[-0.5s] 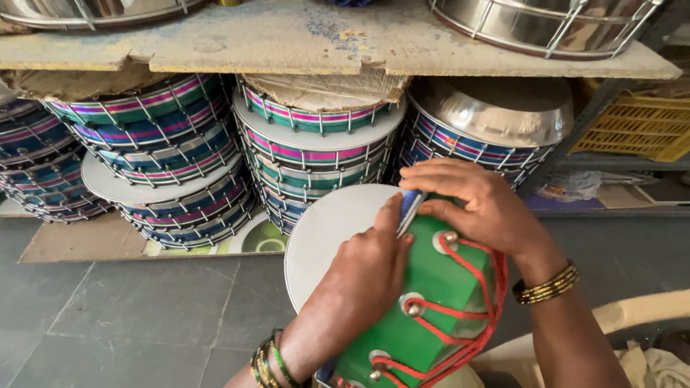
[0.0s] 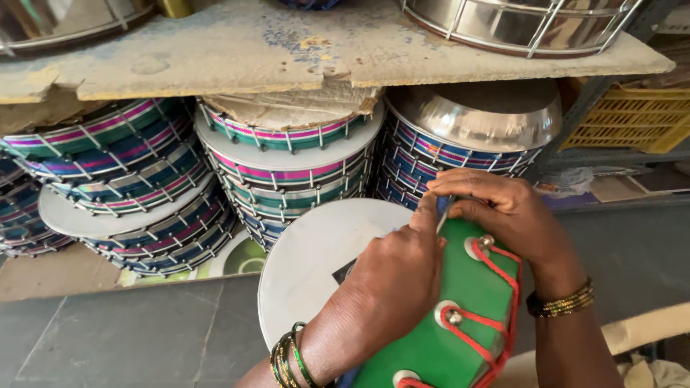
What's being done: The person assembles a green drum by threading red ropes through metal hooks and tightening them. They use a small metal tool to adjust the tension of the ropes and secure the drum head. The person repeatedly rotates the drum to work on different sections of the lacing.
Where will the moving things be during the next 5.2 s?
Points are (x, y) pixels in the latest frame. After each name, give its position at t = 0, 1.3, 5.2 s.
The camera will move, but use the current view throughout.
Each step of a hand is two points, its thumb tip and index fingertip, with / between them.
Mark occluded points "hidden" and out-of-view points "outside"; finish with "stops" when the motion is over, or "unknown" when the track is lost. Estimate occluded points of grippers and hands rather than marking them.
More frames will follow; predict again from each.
green drum with red ropes: (451, 307) (432, 291) hidden
left hand: (438, 245)/(422, 197) (441, 217)/(430, 182) unknown
right hand: (451, 213)/(438, 187) (436, 192)/(421, 177) outside

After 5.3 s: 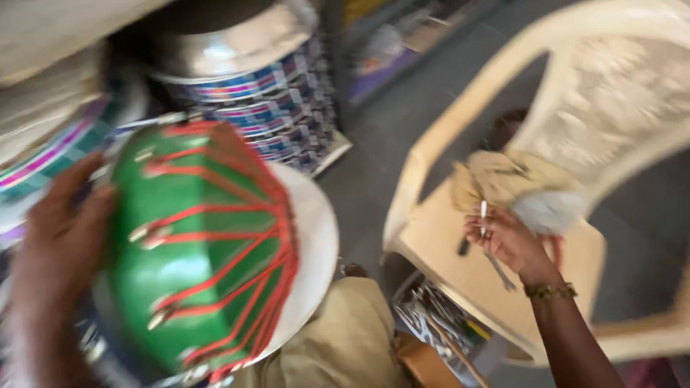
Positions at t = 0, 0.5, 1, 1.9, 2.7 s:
green drum with red ropes: (194, 253) (172, 288) (168, 292) (157, 301) (171, 296)
small metal hook bolt: (483, 219) (145, 206) (117, 188) (87, 190) (110, 188)
left hand: (107, 195)/(99, 165) (115, 202)/(88, 161) (96, 202)/(84, 184) (87, 197)/(83, 189) (91, 199)/(88, 187)
right hand: (483, 224)/(477, 209) (177, 215)/(158, 200) (138, 191)/(117, 166) (112, 199)/(92, 172) (147, 187)/(135, 172)

